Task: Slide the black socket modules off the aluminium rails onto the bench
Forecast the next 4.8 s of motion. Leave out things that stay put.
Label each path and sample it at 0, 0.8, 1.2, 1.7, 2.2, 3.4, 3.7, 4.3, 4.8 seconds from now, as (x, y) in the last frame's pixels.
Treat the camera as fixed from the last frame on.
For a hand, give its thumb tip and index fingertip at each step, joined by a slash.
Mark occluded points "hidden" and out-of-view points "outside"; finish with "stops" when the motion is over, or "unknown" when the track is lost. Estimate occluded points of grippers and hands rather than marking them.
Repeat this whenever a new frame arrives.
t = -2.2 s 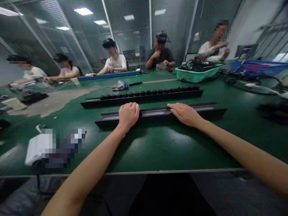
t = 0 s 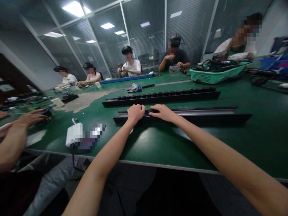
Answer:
black socket module: (150, 112) (151, 111) (150, 111) (152, 110) (154, 110) (156, 110) (156, 109) (159, 109) (159, 109)
right hand: (150, 114)/(149, 111) (148, 113)/(148, 110) (147, 112)/(148, 111) (148, 112)/(150, 111) (150, 113)/(151, 111) (153, 113)/(154, 111) stops

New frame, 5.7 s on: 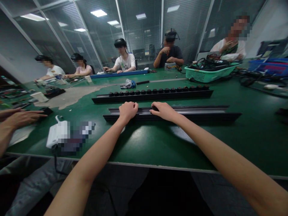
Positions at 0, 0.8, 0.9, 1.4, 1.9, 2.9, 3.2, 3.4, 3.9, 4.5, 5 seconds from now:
black socket module: (155, 108) (158, 108) (158, 108) (159, 107) (160, 108) (164, 107) (164, 107) (165, 107) (166, 107) (168, 107) (169, 106)
right hand: (150, 111)/(151, 109) (153, 111)/(154, 110) (153, 111)/(154, 109) (155, 111)/(156, 109) (157, 111)/(157, 109) (159, 111)/(160, 109) (160, 111)/(160, 109) (160, 111)/(161, 109) (162, 111)/(162, 109) (164, 112)/(164, 109) (165, 112)/(166, 109)

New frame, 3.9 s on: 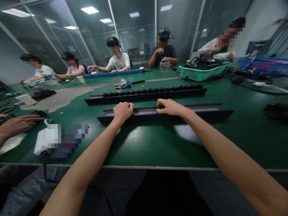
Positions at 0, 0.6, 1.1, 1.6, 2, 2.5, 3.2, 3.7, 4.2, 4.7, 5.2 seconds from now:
black socket module: (161, 107) (163, 107) (164, 106) (167, 108) (167, 107) (167, 107) (168, 107) (168, 107) (169, 107) stops
right hand: (157, 111)/(157, 109) (160, 111)/(160, 109) (161, 111)/(162, 108) (162, 111)/(163, 109) (162, 110)/(163, 108) (162, 110)/(163, 108) (163, 109)/(165, 108) (163, 109)/(165, 108) (164, 109)/(166, 108) stops

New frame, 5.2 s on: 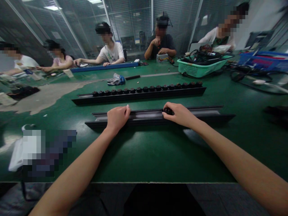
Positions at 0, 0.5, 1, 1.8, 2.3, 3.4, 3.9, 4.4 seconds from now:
black socket module: (168, 111) (170, 110) (171, 110) (173, 110) (174, 110) (176, 110) stops
right hand: (163, 113)/(165, 112) (164, 113)/(166, 112) (166, 113)/(167, 112) (167, 113)/(168, 112) (169, 113)/(170, 111) (170, 112)/(172, 110) stops

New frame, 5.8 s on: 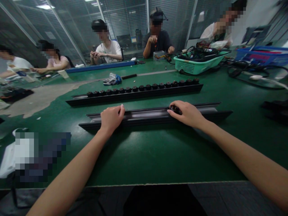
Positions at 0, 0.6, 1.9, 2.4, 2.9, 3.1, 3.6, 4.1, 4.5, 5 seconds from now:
black socket module: (176, 109) (176, 109) (178, 109) (179, 109) (179, 109) (179, 109) (180, 109) stops
right hand: (169, 112)/(170, 109) (170, 111)/(170, 110) (172, 110)/(172, 109) (173, 110)/(173, 109) (174, 110)/(173, 109) (173, 110)/(173, 109) (175, 110)/(174, 109) stops

